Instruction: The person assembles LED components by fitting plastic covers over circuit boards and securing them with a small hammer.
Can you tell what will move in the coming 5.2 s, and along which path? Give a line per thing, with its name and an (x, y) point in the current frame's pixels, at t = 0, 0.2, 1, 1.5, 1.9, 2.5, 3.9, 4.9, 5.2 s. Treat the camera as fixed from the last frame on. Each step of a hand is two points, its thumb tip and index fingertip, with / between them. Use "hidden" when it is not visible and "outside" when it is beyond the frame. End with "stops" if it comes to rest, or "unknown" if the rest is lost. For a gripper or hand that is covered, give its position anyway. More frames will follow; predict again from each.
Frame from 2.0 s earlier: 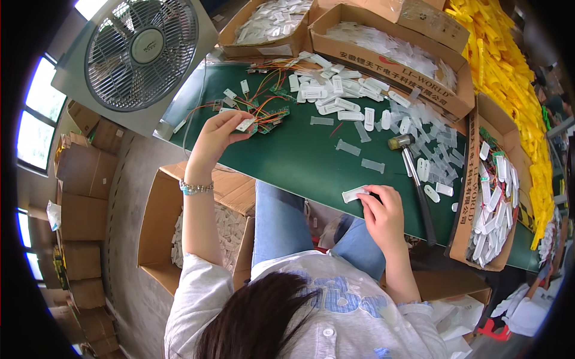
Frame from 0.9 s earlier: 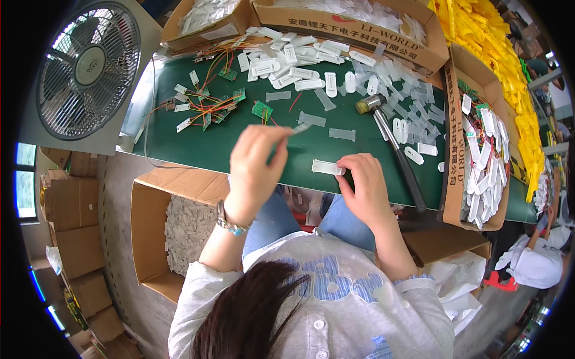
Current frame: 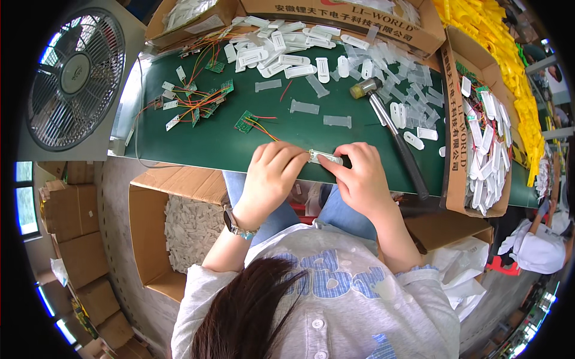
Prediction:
green circuit board with wired LED strip: (272, 137) (273, 136) (275, 150) (282, 140) (261, 136) (264, 140) (273, 145) (267, 145) (275, 132)
white plastic housing: hidden hidden hidden hidden hidden (325, 28) (324, 160) stops
left hand: (297, 168)/(303, 157) (297, 163)/(303, 155) (297, 173)/(303, 163) (286, 154)/(290, 152) (272, 140)/(271, 140) (289, 140)/(288, 138) (295, 171)/(301, 159) (299, 168)/(301, 159) (302, 166)/(306, 147)
right hand: (338, 173)/(322, 159) (332, 172)/(320, 158) (324, 170)/(320, 159) (333, 177)/(332, 150) (383, 238)/(387, 229) (331, 44)/(330, 42) (335, 175)/(323, 159) (330, 168)/(321, 158) (328, 167)/(320, 159)

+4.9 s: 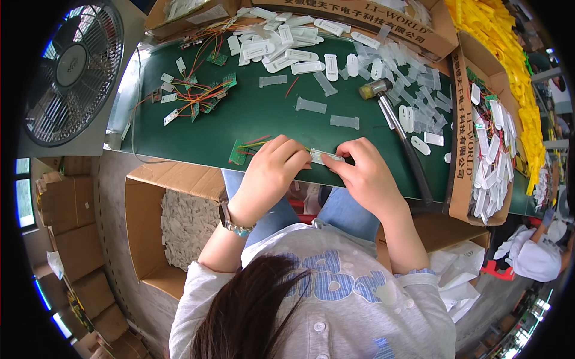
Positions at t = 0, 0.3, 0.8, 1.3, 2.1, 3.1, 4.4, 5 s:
small hammer with black handle: (399, 134) (399, 134) (399, 134) (399, 134) (399, 134) (403, 126) (412, 143) (405, 137)
green circuit board with wired LED strip: (270, 144) (278, 129) (282, 133) (271, 135) (269, 137) (270, 136) (270, 133) (292, 104)
white plastic housing: (326, 159) (326, 159) (330, 157) (331, 156) (329, 157) (333, 156) (332, 156) (329, 89)
translucent plastic cover: hidden hidden hidden hidden (331, 156) (334, 156) (333, 155) (329, 88)
left hand: (302, 168)/(304, 159) (305, 167)/(310, 147) (309, 165)/(315, 150) (314, 165)/(319, 150) (315, 167)/(319, 141) (315, 167)/(316, 156) (319, 168)/(311, 135) (272, 146)/(267, 133)
right hand: (334, 169)/(326, 159) (332, 168)/(324, 160) (338, 162)/(330, 151) (415, 80)/(414, 76) (345, 170)/(333, 156) (413, 160)/(423, 150) (413, 191)/(424, 177) (338, 120)/(330, 100)

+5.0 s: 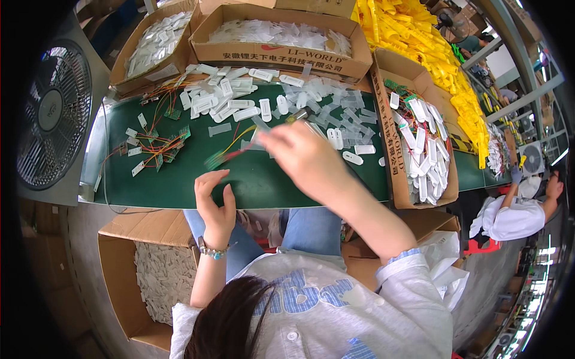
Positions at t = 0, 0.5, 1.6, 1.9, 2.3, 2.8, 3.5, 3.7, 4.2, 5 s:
white plastic housing: (265, 109) (265, 109) (280, 187) (275, 190) (275, 190) (277, 190) (278, 188) (275, 190) stops
green circuit board with wired LED strip: hidden hidden hidden (154, 148) (145, 145) (206, 152) (234, 173) (227, 173) (222, 182) (235, 194)
left hand: (227, 185)/(220, 173) (235, 178)/(234, 165) (162, 172)/(157, 159) (136, 165)/(134, 157) (135, 131)/(123, 117) (215, 159)/(201, 135) (264, 206)/(270, 193) (250, 195)/(254, 183) (253, 203)/(258, 192) (254, 205)/(255, 195)
right hand: (275, 152)/(266, 138) (425, 104)/(427, 99) (279, 200)/(267, 183) (278, 200)/(268, 184) (278, 198)/(269, 183) (287, 196)/(276, 176) (288, 202)/(275, 189) (288, 203)/(275, 191) (284, 204)/(274, 190) (282, 200)/(273, 191)

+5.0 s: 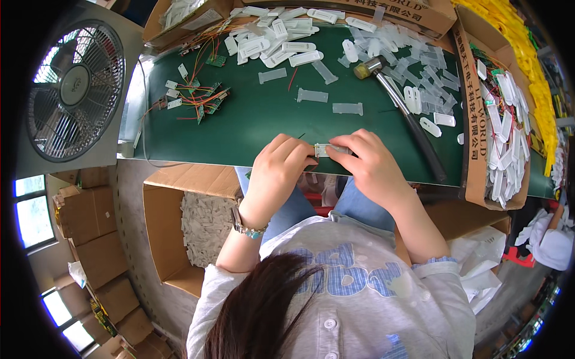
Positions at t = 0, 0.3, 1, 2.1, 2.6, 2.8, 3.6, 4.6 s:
white plastic housing: (331, 151) (330, 151) (322, 161) (335, 148) (340, 147) stops
green circuit board with wired LED strip: (287, 151) (295, 153) (274, 158) (288, 125) stops
translucent plastic cover: hidden hidden hidden hidden hidden hidden (429, 73) (372, 145)
left hand: (308, 165)/(311, 154) (310, 163)/(314, 143) (298, 175)/(290, 150) (317, 158)/(323, 135) (317, 158)/(324, 143) (320, 156)/(325, 140) (324, 156)/(330, 139) (327, 157)/(326, 126)

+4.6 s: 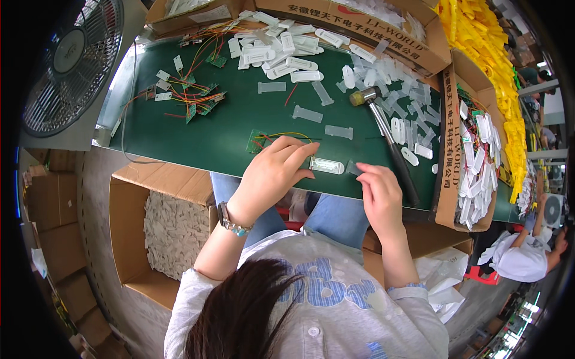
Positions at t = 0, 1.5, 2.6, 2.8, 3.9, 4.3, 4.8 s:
small hammer with black handle: (389, 139) (405, 144) (378, 146) (373, 149) stops
translucent plastic cover: (354, 168) (329, 165) (327, 165) (325, 166) hidden hidden hidden
white plastic housing: (362, 53) (362, 53) (362, 53) (362, 53) (362, 53) (360, 52) (347, 137)
left hand: (311, 175)/(316, 146) (309, 173)/(312, 161) (309, 177)/(308, 146) (302, 172)/(303, 149) (271, 139)/(274, 124) (274, 145)/(278, 131) (172, 81)/(177, 73)
right hand: (360, 181)/(360, 177) (392, 189)/(396, 180) (392, 183)/(404, 175) (338, 178)/(342, 155) (426, 85)/(429, 80) (364, 60)/(367, 54) (345, 145)/(346, 131)

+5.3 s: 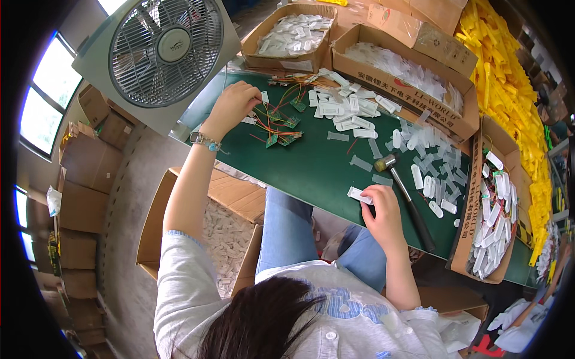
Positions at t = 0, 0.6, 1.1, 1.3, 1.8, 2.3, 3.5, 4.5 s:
white plastic housing: (360, 196) (359, 198) (358, 199) (361, 205) (362, 211) (362, 213) (358, 210) (358, 210)
green circuit board with wired LED strip: (267, 114) (286, 116) (331, 168) (331, 174) (322, 176) (320, 183) (318, 201) (331, 178)
left hand: (258, 102)/(257, 98) (285, 116)/(290, 107) (333, 180)/(337, 175) (332, 197)/(340, 192) (331, 199)/(337, 194) (337, 211)/(344, 204) (333, 218)/(342, 209) (339, 211)/(353, 196)
right hand: (363, 204)/(366, 196) (361, 206)/(364, 197) (362, 208)/(363, 193) (365, 214)/(365, 198) (364, 220)/(368, 197) (366, 224)/(358, 207) (361, 222)/(353, 206) unknown

